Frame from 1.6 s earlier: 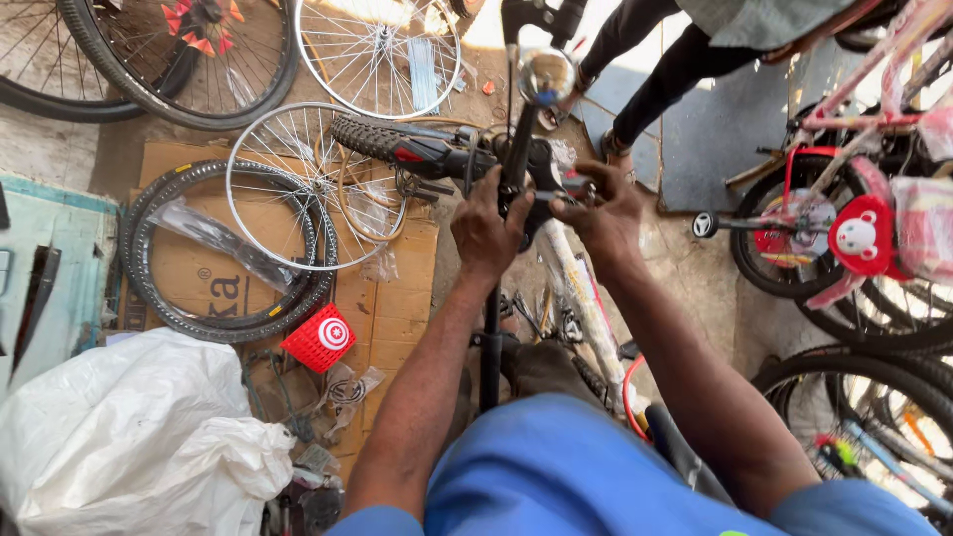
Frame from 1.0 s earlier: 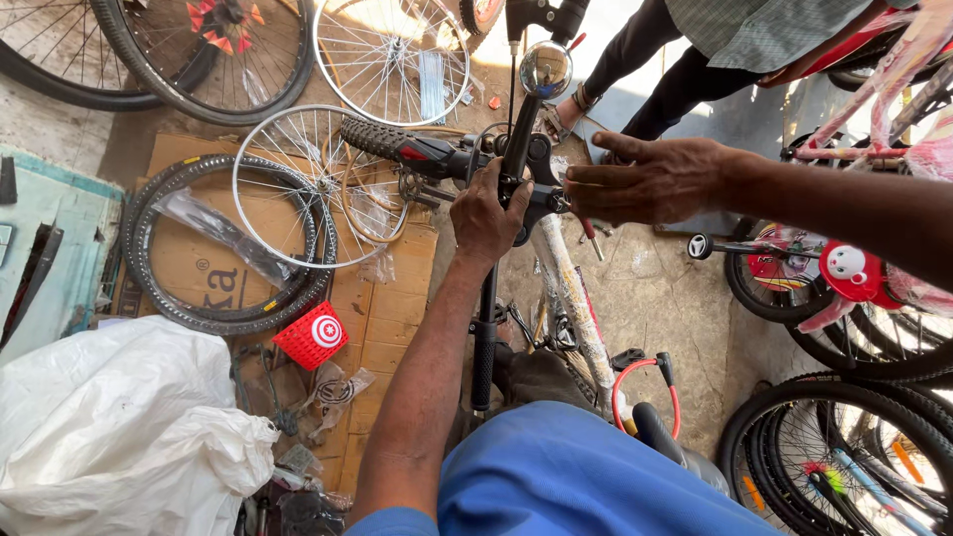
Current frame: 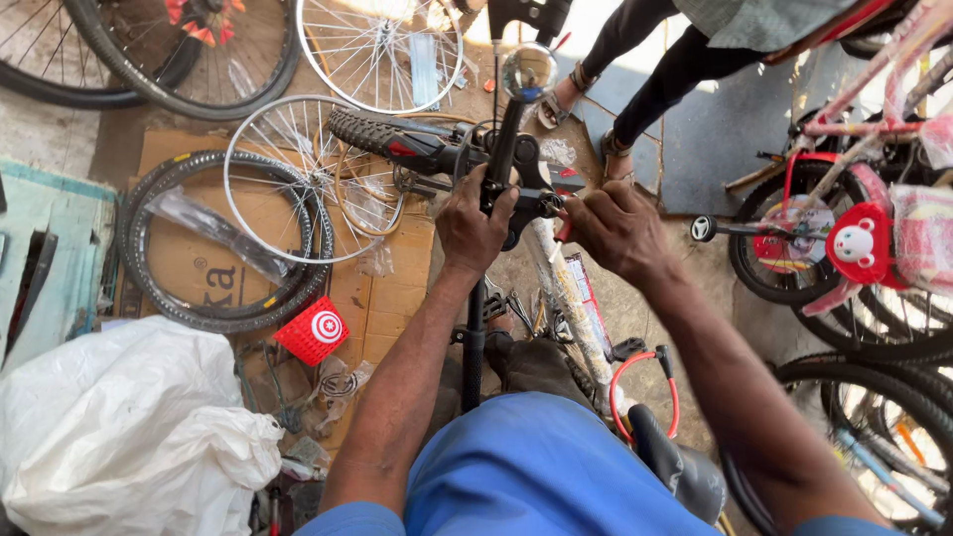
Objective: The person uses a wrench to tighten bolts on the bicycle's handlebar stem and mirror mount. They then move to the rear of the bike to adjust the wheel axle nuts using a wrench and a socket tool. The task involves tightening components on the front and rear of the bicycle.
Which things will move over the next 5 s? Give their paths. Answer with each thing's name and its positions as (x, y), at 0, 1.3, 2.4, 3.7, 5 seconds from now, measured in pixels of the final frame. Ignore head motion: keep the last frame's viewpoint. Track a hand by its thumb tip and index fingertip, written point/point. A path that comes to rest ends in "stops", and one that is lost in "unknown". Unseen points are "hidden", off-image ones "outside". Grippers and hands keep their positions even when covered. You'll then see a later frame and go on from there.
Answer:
bicycle with wrapped frame and chrome bell: (551, 256) (595, 300) (588, 263) (579, 276) (576, 270)
hex key wrench with red sleeve: (563, 229) (626, 9) hidden hidden outside
left hand: (514, 190)/(488, 166) (386, 359)/(376, 348) (374, 288)/(363, 289) (389, 339)/(376, 340) (368, 300)/(357, 296)
right hand: (564, 224)/(567, 204) outside unknown

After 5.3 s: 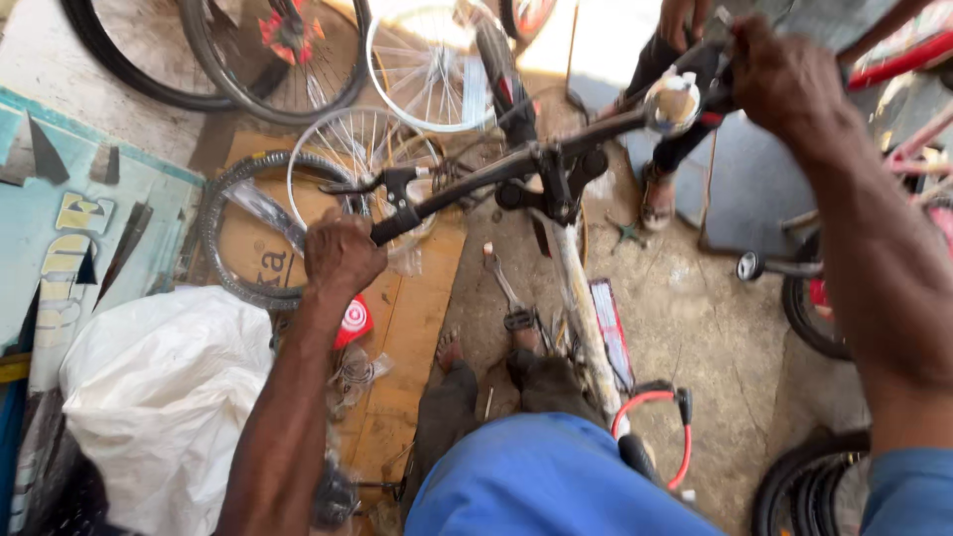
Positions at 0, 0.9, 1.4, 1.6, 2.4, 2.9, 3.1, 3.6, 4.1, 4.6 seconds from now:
bicycle with wrapped frame and chrome bell: (570, 265) (561, 285) (562, 284) (561, 281) (600, 310) (596, 267) (587, 244) (592, 256) (577, 255) (587, 259)
hex key wrench with red sleeve: (725, 18) (596, 240) (565, 259) (561, 250) (574, 250) (583, 250) (586, 250) (580, 175) (608, 260) (678, 172)
left hand: (381, 262)/(362, 255) (379, 285)/(364, 281) (417, 329)/(399, 325) (425, 330)/(404, 325) (610, 280)/(600, 255) (623, 231)/(623, 215) (577, 173)/(584, 166) (571, 147)/(568, 149) (555, 154)/(566, 164) (570, 170)/(570, 162)
right hand: (743, 53)/(752, 47) (611, 248)/(612, 243) (593, 251)/(578, 248) (595, 241)/(581, 244) (592, 289)/(587, 279) (585, 284)/(575, 265) (572, 267)/(579, 230) (594, 221)/(577, 193) (611, 258)/(605, 229) (677, 163)/(680, 160)

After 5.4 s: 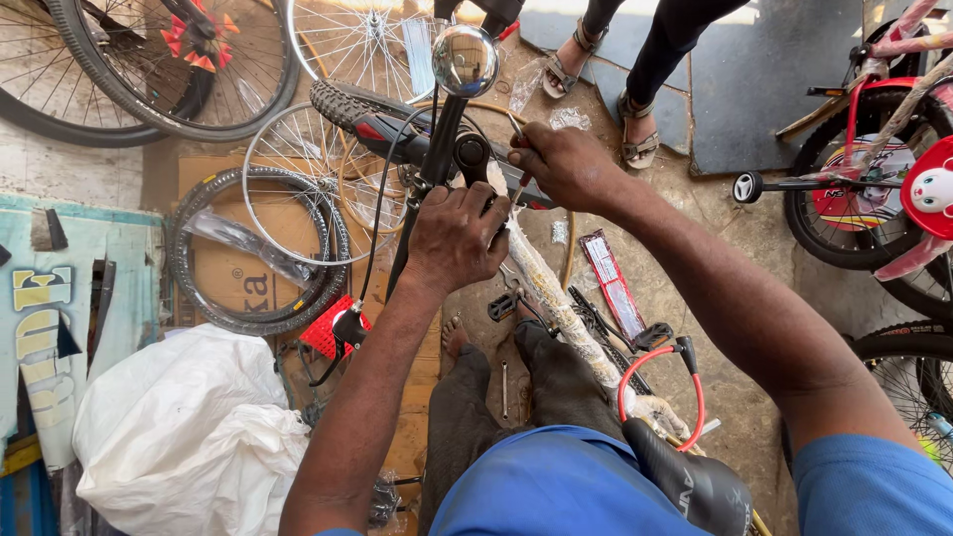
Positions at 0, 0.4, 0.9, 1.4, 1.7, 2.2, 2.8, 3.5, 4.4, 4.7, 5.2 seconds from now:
bicycle with wrapped frame and chrome bell: (532, 268) (534, 272) (531, 276) (530, 273) (525, 267) (509, 211) (525, 171) (529, 172) (515, 257) (518, 260) (515, 291)
hex key wrench with red sleeve: (524, 179) (520, 179) (513, 190) (529, 190) (554, 190) (506, 230) (497, 181) (486, 187) (492, 209) hidden hidden
left hand: (498, 228)/(501, 200) (500, 232)/(501, 199) (498, 236)/(498, 206) (498, 241)/(502, 204) (486, 240)/(491, 210) (462, 179)/(466, 161) (486, 142)/(496, 105) (489, 146)/(502, 117) (462, 223)/(449, 189) (460, 226)/(450, 204) (458, 234)/(446, 227)
right hand: (511, 153)/(520, 154) (502, 151)/(514, 161) (501, 166)/(520, 170) (542, 168)/(547, 180) (566, 136)/(557, 161) (507, 223)/(497, 213) (497, 176)/(492, 159) (483, 185)/(502, 157) (495, 215)/(503, 210) (504, 217)/(501, 215) (512, 244)/(496, 232)

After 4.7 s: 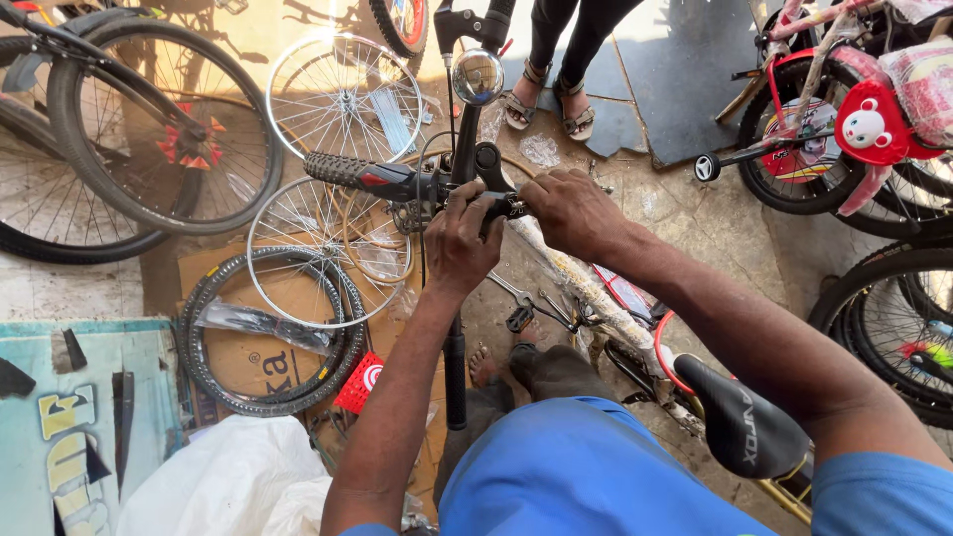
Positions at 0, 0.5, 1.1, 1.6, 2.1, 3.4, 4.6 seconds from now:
bicycle with wrapped frame and chrome bell: (548, 253) (552, 278) (542, 230) (539, 183) (536, 201) (536, 204) (535, 190)
left hand: (500, 220)/(490, 199) (501, 223)/(490, 218) (567, 146)/(554, 115) (544, 150)/(537, 122) (557, 149)/(552, 139) (632, 187)/(614, 173) (554, 144)/(547, 124)
right hand: (537, 206)/(534, 204) (546, 231)/(530, 224) (547, 179)/(542, 160) (507, 192)/(502, 165) (498, 188)/(504, 169) (501, 169)/(490, 181) (519, 183)/(531, 166)

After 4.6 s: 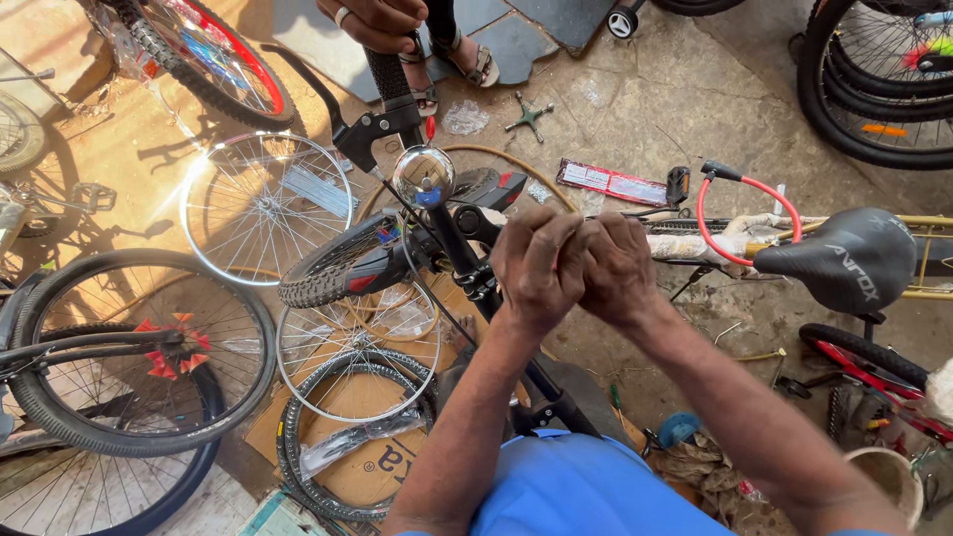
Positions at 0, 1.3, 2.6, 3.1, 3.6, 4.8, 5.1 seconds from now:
bicycle with wrapped frame and chrome bell: (588, 250) (591, 247) (556, 241) stops
left hand: (592, 223)/(575, 214) (598, 189)/(586, 184) (512, 263)/(497, 222) (510, 260)/(493, 227) (510, 259)/(491, 226) (511, 253)/(508, 248) (512, 255)/(507, 250)
right hand: (568, 251)/(569, 233) (562, 245)/(560, 225) (524, 287)/(533, 272) (516, 289)/(523, 274) (519, 287)/(527, 270) (538, 298)/(540, 276) (545, 293)/(538, 270)

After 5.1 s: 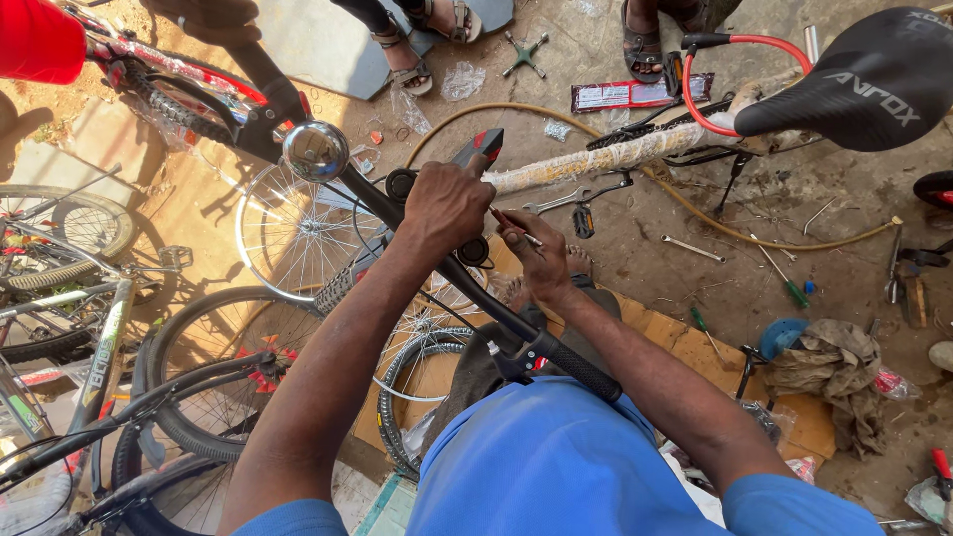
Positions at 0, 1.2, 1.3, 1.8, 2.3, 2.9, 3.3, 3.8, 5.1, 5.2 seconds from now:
bicycle with wrapped frame and chrome bell: (529, 177) (530, 169) (528, 168) (527, 155) (527, 161) (539, 166) (539, 193) (541, 190) (557, 204) (562, 204)
hex key wrench with red sleeve: (509, 225) (505, 246) (504, 245) (492, 237) (507, 236) (523, 233) (607, 288) (531, 155) (484, 180) (488, 179)
left hand: (471, 204)/(466, 201) (475, 205)/(479, 188) (477, 207)/(487, 172) (487, 152)/(481, 162) (491, 154)/(479, 173) (503, 156)/(494, 170) (472, 179)/(464, 176) (504, 211)/(469, 200) (520, 219)/(493, 211) (521, 218)/(494, 212)
right hand: (508, 233)/(503, 212) (489, 249)/(492, 206) (489, 252)/(493, 207) (466, 275)/(485, 212) (511, 217)/(489, 222) (510, 231)/(499, 229) (604, 298)/(599, 282) (530, 151)/(512, 133) (475, 177)/(461, 170) (474, 176)/(465, 166)

